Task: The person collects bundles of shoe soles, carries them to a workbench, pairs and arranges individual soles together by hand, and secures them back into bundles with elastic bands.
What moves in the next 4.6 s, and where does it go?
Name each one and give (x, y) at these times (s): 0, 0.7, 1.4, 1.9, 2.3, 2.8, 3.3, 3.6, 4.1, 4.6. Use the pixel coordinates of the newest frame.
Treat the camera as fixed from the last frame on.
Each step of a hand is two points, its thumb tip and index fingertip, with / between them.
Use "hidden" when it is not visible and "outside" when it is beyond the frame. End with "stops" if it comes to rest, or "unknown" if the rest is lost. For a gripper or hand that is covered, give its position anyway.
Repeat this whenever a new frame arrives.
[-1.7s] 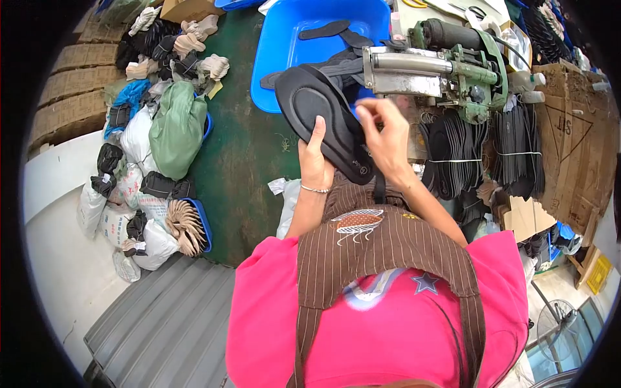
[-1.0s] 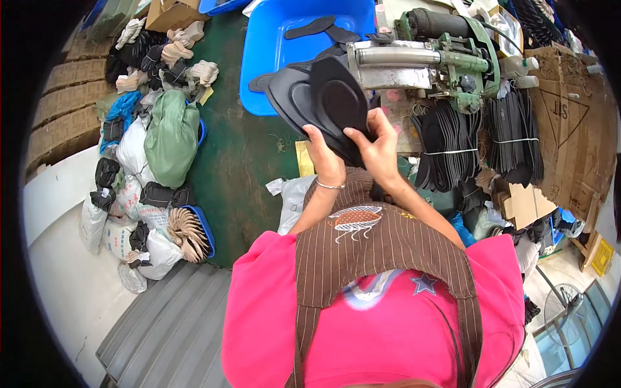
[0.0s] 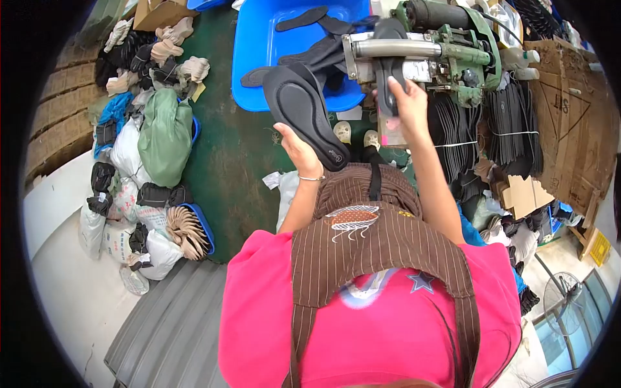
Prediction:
small stack of black insoles: (305, 114) (291, 111) hidden hidden hidden hidden hidden hidden hidden hidden
black insole: hidden hidden hidden (463, 118) (503, 117) (411, 63) hidden hidden hidden hidden
black insole: hidden hidden hidden hidden hidden (379, 144) (515, 131) (480, 116) hidden hidden
left hand: (277, 128)/(292, 115) (293, 116)/(254, 103) (439, 169)/(444, 163) (442, 160)/(446, 154) (441, 162)/(448, 157) (385, 151)/(378, 141) (464, 159)/(467, 141) (461, 157)/(465, 145) (464, 162)/(464, 152) (471, 166)/(478, 143)
right hand: (388, 78)/(387, 83) (380, 96)/(386, 101) (462, 134)/(465, 128) (466, 133)/(465, 131) (498, 133)/(499, 129) (427, 99)/(412, 102) (500, 138)/(501, 139) (479, 135)/(485, 123) (463, 149)/(468, 141) (506, 141)/(509, 138)

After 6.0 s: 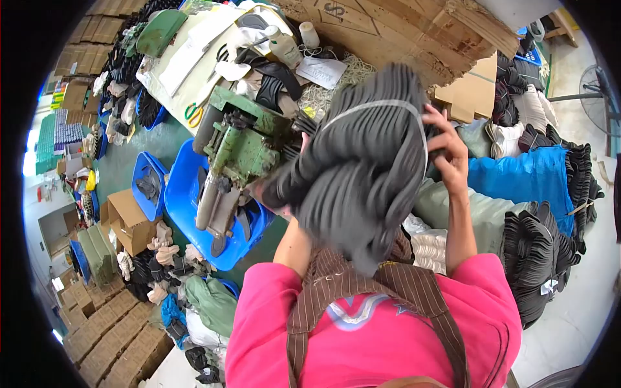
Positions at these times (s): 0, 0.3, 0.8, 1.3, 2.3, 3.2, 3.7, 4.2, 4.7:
banded bundle of black insoles: (359, 160) (342, 178) (324, 153) (326, 158) (329, 156) (320, 188) (348, 143) (342, 141) (337, 138)
thick stack of black insoles: hidden hidden hidden hidden hidden (286, 144) (388, 44) (240, 155) (179, 272)
left hand: (312, 147)/(334, 132) (278, 167)/(306, 151) (305, 175)/(283, 165) (323, 147)/(306, 128) (319, 156)/(314, 153) (322, 141)/(310, 110) (335, 117)/(331, 113) (304, 223)/(242, 189) (211, 291)/(192, 280)
right hand: (435, 160)/(427, 150) (409, 159)/(407, 165) (334, 148)/(351, 90) (331, 146)/(337, 91) (324, 144)/(331, 95) (320, 166)/(292, 95) (368, 70)/(436, 14) (278, 196)/(319, 119) (212, 294)/(199, 265)

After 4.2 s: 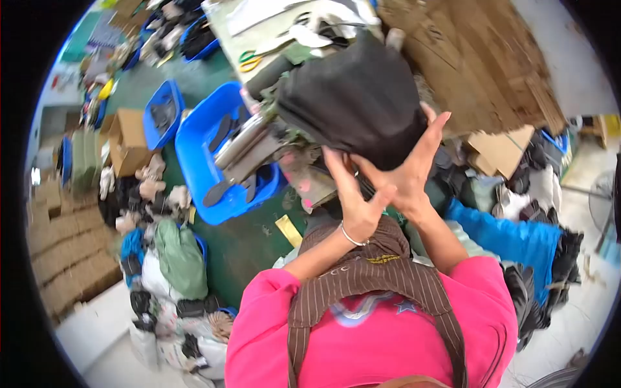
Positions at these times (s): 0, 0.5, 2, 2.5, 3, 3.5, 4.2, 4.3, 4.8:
thick stack of black insoles: (354, 102) (191, 198) (215, 227) (226, 223) (233, 225) (233, 226) (233, 219) stops
black insole: hidden (211, 198) (233, 175) hidden hidden hidden hidden hidden hidden
left hand: (391, 185)/(329, 134) (222, 231)/(193, 215) (196, 243)/(205, 219) (219, 251)/(230, 226) (229, 244)/(238, 223) (220, 237)/(232, 221) (226, 230)/(233, 214) (230, 232)/(237, 216) (236, 231)/(236, 212)
right hand: (360, 156)/(444, 109) (225, 234)/(227, 196) (232, 178)/(234, 185) (250, 200)/(249, 211) (254, 203)/(249, 206) (255, 192)/(251, 197) (251, 195)/(250, 199) (259, 191)/(256, 197) (262, 169)/(260, 177)

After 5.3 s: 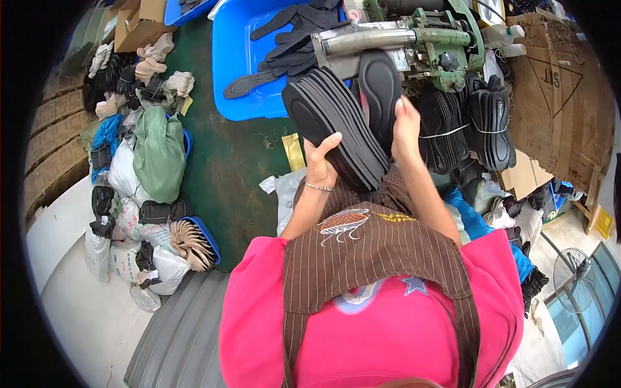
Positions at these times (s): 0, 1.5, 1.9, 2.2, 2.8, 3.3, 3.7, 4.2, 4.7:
thick stack of black insoles: (335, 126) (335, 119) (334, 117) (332, 121) (330, 119) (326, 122) (326, 119) (319, 119) (318, 122)
left hand: (339, 137)/(325, 111) (348, 126)/(336, 110) (343, 122)/(332, 109) (340, 124)/(330, 111) (337, 122)/(326, 111) (337, 126)/(327, 114) (337, 123)/(324, 112) (324, 119)/(316, 117) (329, 123)/(317, 115)
right hand: (397, 98)/(385, 98) (383, 83)/(377, 96) (392, 86)/(383, 99) (390, 102)/(378, 108) (374, 88)/(362, 96) (395, 80)/(383, 80) (367, 113)/(353, 108) (395, 88)/(386, 93) (397, 95)/(385, 101)

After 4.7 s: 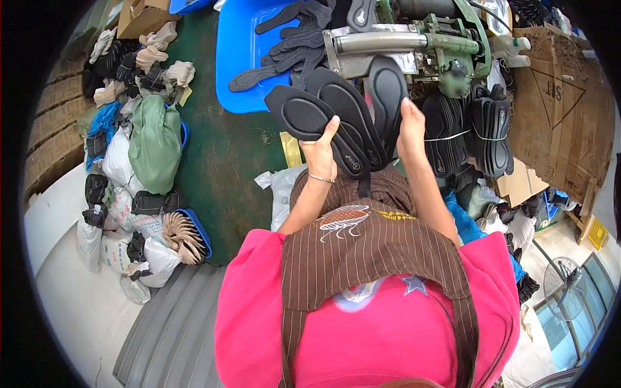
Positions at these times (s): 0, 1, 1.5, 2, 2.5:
thick stack of black insoles: (325, 118) (341, 114) hidden hidden hidden
black insole: hidden hidden (548, 139) (567, 165) (517, 135)
left hand: (336, 121)/(324, 111) (348, 114)/(351, 107) (329, 115)/(319, 105) (524, 153)/(527, 148) (518, 114)/(520, 118)
right hand: (404, 98)/(392, 102) (362, 121)/(356, 126) (549, 152)/(549, 144) (560, 174)/(562, 173) (507, 140)/(519, 133)

